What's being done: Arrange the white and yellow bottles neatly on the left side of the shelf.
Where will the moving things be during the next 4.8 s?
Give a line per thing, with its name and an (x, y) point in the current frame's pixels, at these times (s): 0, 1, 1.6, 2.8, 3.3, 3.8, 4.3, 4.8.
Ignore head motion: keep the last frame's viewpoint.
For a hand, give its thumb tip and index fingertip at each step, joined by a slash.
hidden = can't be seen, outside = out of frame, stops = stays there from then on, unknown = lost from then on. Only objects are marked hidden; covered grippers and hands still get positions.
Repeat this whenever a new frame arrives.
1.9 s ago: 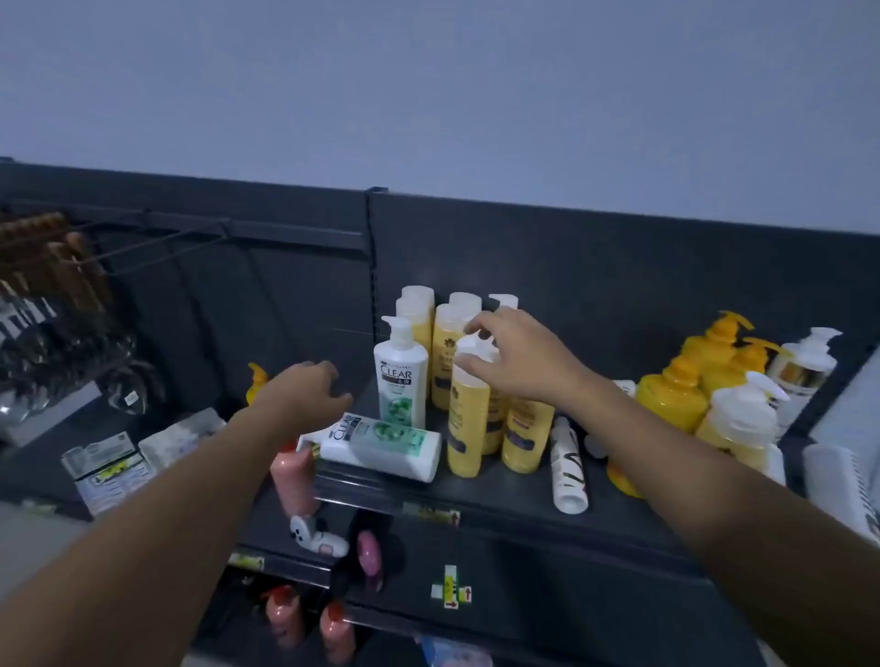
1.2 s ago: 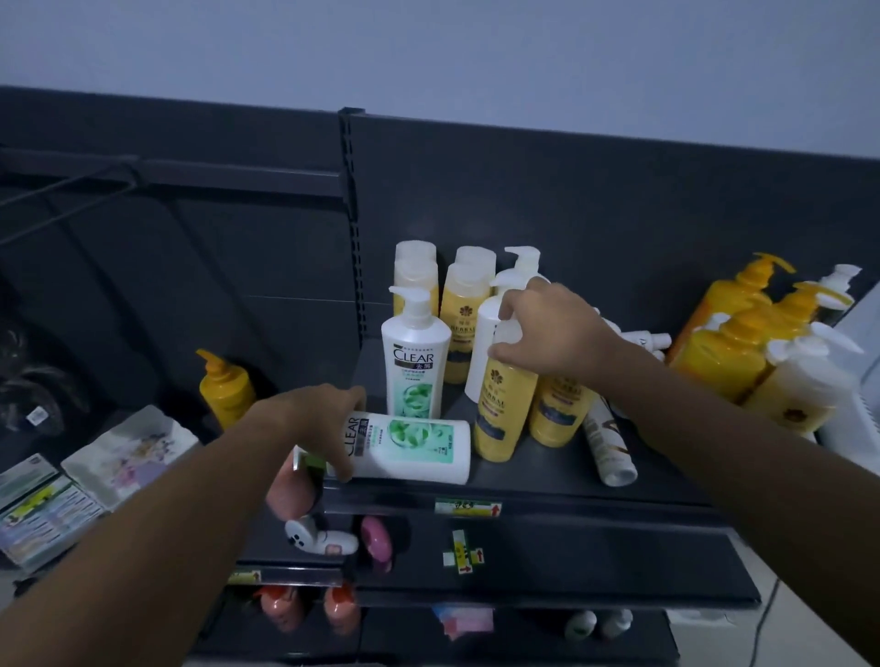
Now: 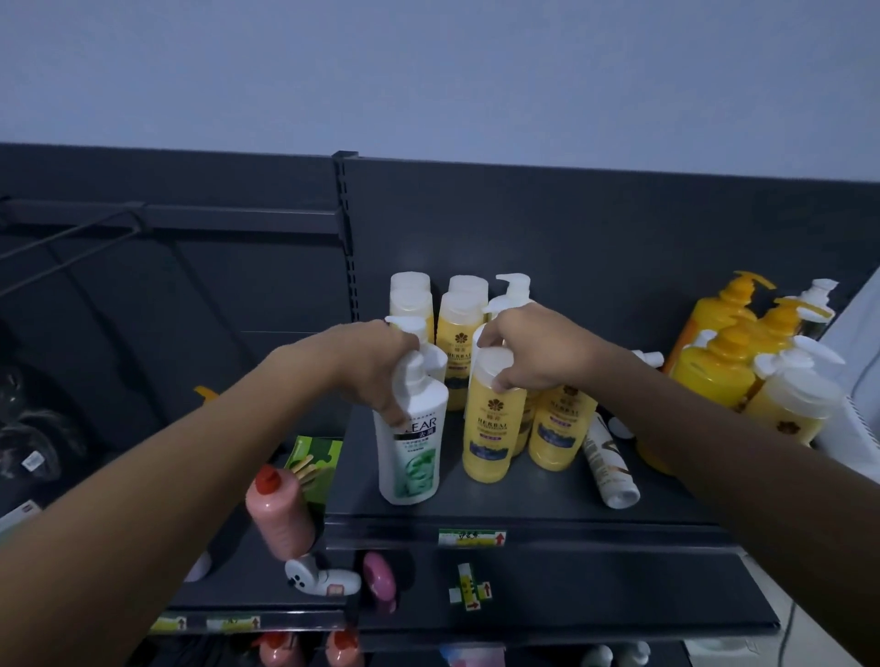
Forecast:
white Clear pump bottle: (411, 440) (410, 438) (410, 440) (586, 448) stops
white Clear pump bottle: (430, 362) (354, 402) (353, 409) (505, 438) stops
yellow Herbal bottle with white cap: (491, 419) (446, 383) (429, 379) stops
yellow Herbal bottle with white cap: (525, 419) (525, 419) (525, 419) (525, 419) (523, 376) (442, 408) (402, 431) (405, 437)
yellow Herbal bottle with white cap: (561, 419) (561, 419) (561, 419) (561, 419) (559, 373) (534, 384) (463, 393) (459, 397)
left hand: (406, 427)/(405, 367) (366, 345)/(365, 329) (362, 343)/(361, 330) (557, 360)/(529, 353) (544, 357)/(547, 330) (466, 364)/(474, 337) (420, 384)/(432, 351) (466, 315)/(458, 306)
right hand: (492, 384)/(483, 337) (440, 354)/(426, 320) (397, 384)/(391, 364) (580, 362)/(584, 352) (575, 363)/(577, 346) (537, 365)/(532, 342) (475, 362)/(472, 341) (503, 323)/(508, 321)

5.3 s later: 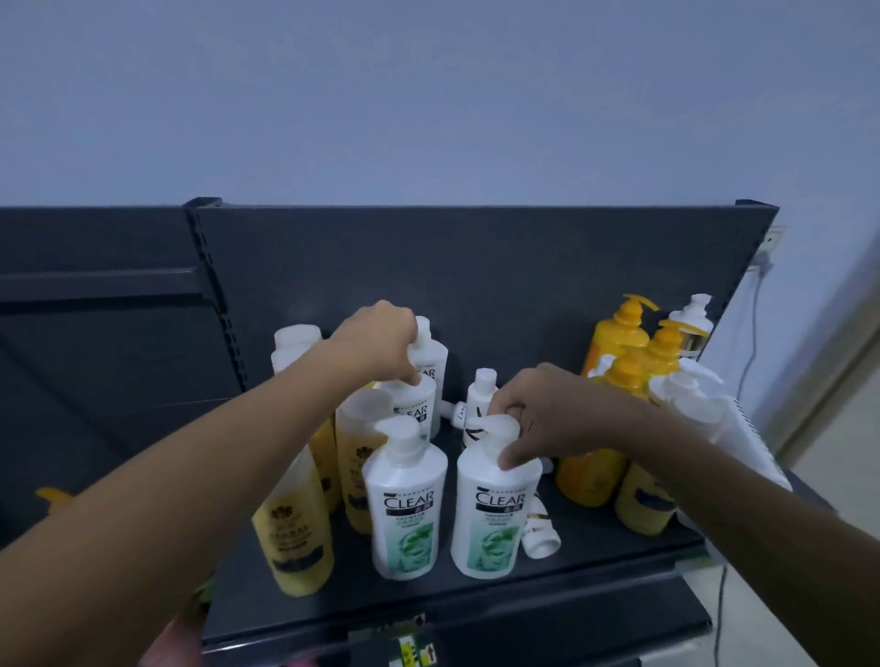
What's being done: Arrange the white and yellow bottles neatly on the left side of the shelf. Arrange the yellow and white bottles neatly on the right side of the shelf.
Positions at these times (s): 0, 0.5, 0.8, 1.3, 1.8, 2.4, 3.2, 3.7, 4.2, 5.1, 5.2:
white Clear pump bottle: (494, 507) (475, 464) (450, 451) (450, 431) stops
white Clear pump bottle: (406, 509) (406, 509) (406, 509) (404, 508) (451, 499) (459, 497) (452, 491) stops
white Clear pump bottle: (411, 408) (431, 405) (432, 391) stops
yellow Herbal bottle with white cap: (663, 474) (663, 474) (663, 474) (663, 474) (663, 474) (680, 464) (552, 532) (369, 520) (375, 491) stops
orange-yellow pump bottle: (600, 447) (600, 447) (600, 447) (600, 447) (600, 447) (600, 447) (600, 447) (600, 447) (600, 447) (620, 435) (622, 433)
left hand: (416, 377)/(404, 347) (437, 355)/(441, 344) (444, 330)/(439, 326) (424, 451)/(428, 420) (474, 439)/(478, 413) (494, 433)/(481, 389) (345, 433)/(332, 402) (272, 443)/(268, 412) (399, 429)/(400, 393) (565, 442)/(542, 443) (572, 435)/(545, 429)
right hand: (497, 461)/(499, 437) (476, 424)/(480, 407) (449, 406)/(451, 395) (484, 422)/(480, 380) (579, 407)/(574, 378) (687, 441)/(682, 390) (573, 483)/(552, 429) (355, 505)/(372, 444) (420, 425)/(430, 381) (618, 389)/(613, 369) (621, 391)/(613, 368)

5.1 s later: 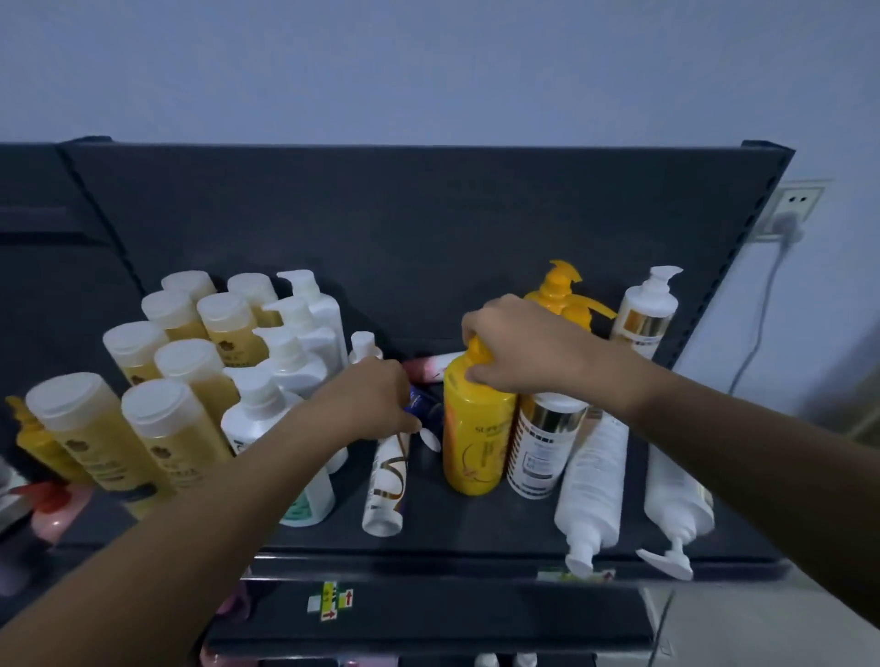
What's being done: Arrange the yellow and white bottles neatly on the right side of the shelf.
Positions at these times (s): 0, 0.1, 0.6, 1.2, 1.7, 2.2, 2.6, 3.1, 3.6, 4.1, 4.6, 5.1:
orange-yellow pump bottle: (477, 424) (481, 421) (507, 446) (518, 439) (522, 427) (522, 427) (522, 427) (522, 427) (522, 427) (522, 427) (518, 444) (557, 450)
white and gold pump bottle: (543, 443) (543, 443) (543, 443) (585, 434) (602, 435) (602, 435) (602, 435) (602, 435) (602, 435) (602, 435) (608, 451) (728, 500)
white and gold pump bottle: (593, 484) (593, 484) (593, 484) (593, 484) (593, 484) (620, 468) (630, 465) (669, 474) (709, 451) (700, 426) stops
white and gold pump bottle: (678, 495) (678, 495) (678, 495) (678, 495) (698, 445) (693, 459) (718, 449) (727, 394) (697, 331) (669, 380) stops
left hand: (417, 422)/(392, 419) (427, 416)/(405, 405) (523, 426)/(508, 360) (541, 399)/(515, 377) (666, 457)/(662, 427) (633, 584)/(639, 553) (648, 542)/(658, 539) (702, 387)/(727, 371) (736, 383)/(756, 351) (576, 319)/(562, 290) (537, 357)/(523, 346) (578, 363)/(573, 350)
right hand: (472, 371)/(480, 347) (471, 372)/(476, 345) (502, 386)/(509, 361) (578, 388)/(578, 358) (665, 523)/(650, 484) (662, 571)/(674, 548) (709, 524)/(714, 504) (728, 324)/(728, 319) (684, 314)/(691, 307) (637, 309)/(638, 298) (604, 381)/(623, 374) (753, 426)/(770, 422)

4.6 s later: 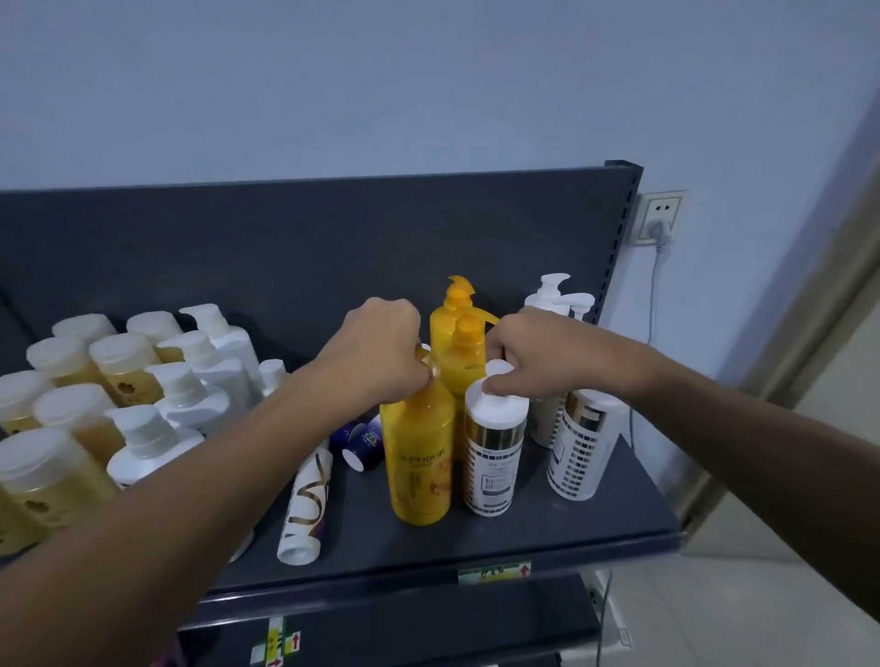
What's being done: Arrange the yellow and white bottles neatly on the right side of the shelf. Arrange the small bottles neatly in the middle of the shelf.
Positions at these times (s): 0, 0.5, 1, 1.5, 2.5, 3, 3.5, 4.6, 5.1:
orange-yellow pump bottle: (418, 451) (457, 453) (478, 453) stops
white and gold pump bottle: (494, 447) (596, 478) (613, 471) (602, 439) stops
small white Lux bottle: (307, 505) (307, 505) (307, 505) (307, 505) (299, 527) (274, 516) (262, 490) (263, 477) (263, 477)
small white Lux bottle: (274, 378) (274, 378) (274, 378) (274, 378) (274, 378) (274, 378) hidden (279, 411) (284, 402)
small white and blue Dove bottle: (366, 443) (366, 443) (366, 443) (366, 443) (378, 442) (356, 451) (314, 469) (333, 484) (333, 484)
small white and pink Dove bottle: (417, 398) (417, 398) (417, 398) (417, 398) (417, 398) (417, 398) (417, 398) (413, 405) (399, 479)
left hand: (423, 367)/(412, 357) (461, 369)/(459, 357) (494, 372)/(486, 355) (326, 459)/(315, 434) (336, 464)/(313, 421) (300, 450)/(291, 401) (279, 438)/(265, 411) (293, 363)/(271, 361) (258, 367)/(246, 370)
right hand: (484, 382)/(503, 374) (609, 409)/(622, 403) (618, 402)/(638, 393) (371, 392)/(384, 366) (391, 418)/(380, 406) (378, 441)/(355, 415) (317, 468)/(322, 435) (411, 359)/(408, 351) (393, 434)/(387, 429)

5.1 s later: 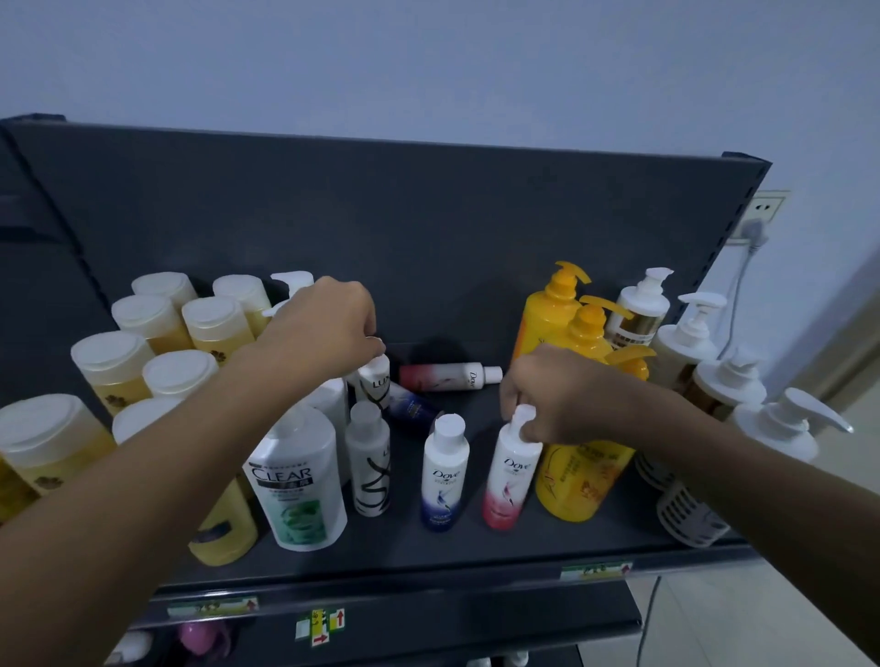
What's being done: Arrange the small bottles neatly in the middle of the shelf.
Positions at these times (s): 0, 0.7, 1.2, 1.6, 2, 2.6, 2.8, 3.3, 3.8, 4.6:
small white Lux bottle: (371, 381) (361, 393) (361, 393) (361, 393) (361, 393) (361, 393) (361, 393) (361, 393) (377, 388) (392, 398)
small white and blue Dove bottle: (408, 407) (408, 407) (408, 407) (408, 407) (443, 407) (433, 392) (433, 389) (454, 382) stops
small white and pink Dove bottle: (512, 472) (513, 452) stops
small white and pink Dove bottle: (448, 377) (448, 377) (448, 377) (456, 378) (460, 356) (496, 389) (495, 391) (500, 401) (496, 384) (496, 384)
left hand: (374, 345)/(360, 347) (428, 369)/(405, 345) (405, 384)/(401, 374) (406, 401)/(415, 394) (418, 415)/(424, 398) (444, 386)/(453, 356) (445, 377)/(436, 357) (417, 388)/(423, 355) (371, 359)/(374, 349) (323, 340)/(330, 312)
right hand: (524, 427)/(512, 420) (481, 375)/(484, 360) (478, 378)/(472, 365) (484, 376)/(478, 366) (477, 337)/(472, 331) (503, 355)/(502, 337) (503, 359)/(500, 345) (499, 365)/(496, 341) (499, 348)/(508, 331) (395, 340)/(397, 311)

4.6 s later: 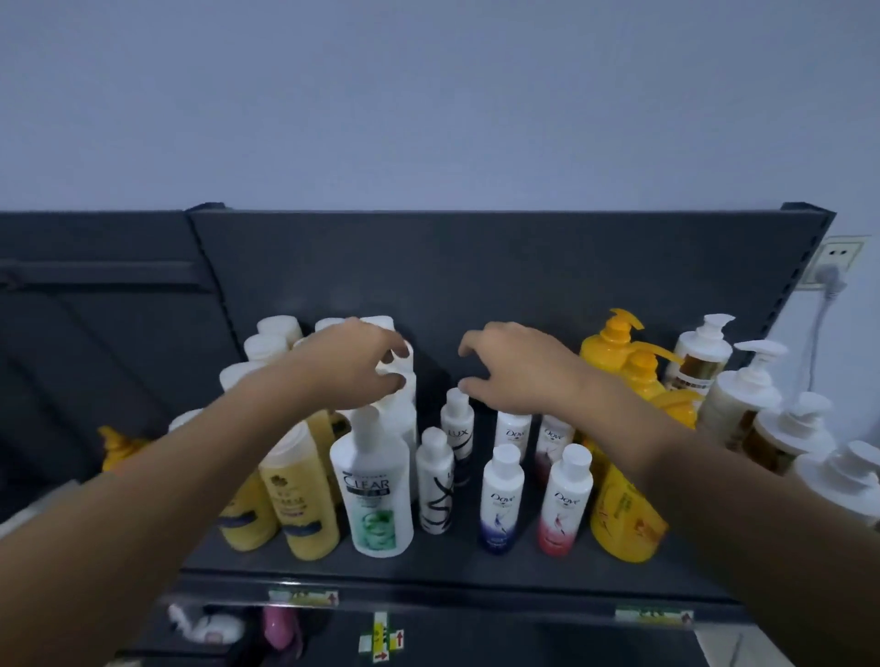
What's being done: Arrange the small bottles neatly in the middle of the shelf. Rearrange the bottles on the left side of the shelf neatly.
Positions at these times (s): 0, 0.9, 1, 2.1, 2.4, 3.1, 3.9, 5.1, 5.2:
yellow Herbal bottle with white cap: (243, 381) (243, 381) (243, 381) (251, 403) (252, 405) (255, 410) (255, 410) hidden hidden
yellow Herbal bottle with white cap: (236, 502) (203, 485) (207, 486) (238, 490) stops
yellow Herbal bottle with white cap: (289, 408) (289, 408) (289, 408) (303, 407) (307, 407) (315, 411) stops
yellow Herbal bottle with white cap: (298, 492) (279, 489) (281, 488) (297, 485) stops
left hand: (403, 375)/(408, 353) (205, 462)/(242, 412) (206, 464)/(243, 414) (247, 395)/(273, 366) (241, 404)/(271, 376) (268, 359)/(287, 330) (271, 361)/(287, 334) (352, 362)/(366, 358) (352, 355)/(365, 345)
right hand: (461, 378)/(463, 353) (248, 467)/(275, 421) (254, 465)/(277, 422) (282, 405)/(295, 389) (284, 402)/(300, 386) (302, 363)/(301, 341) (311, 363)/(306, 332) (377, 393)/(378, 371) (381, 392)/(385, 358)

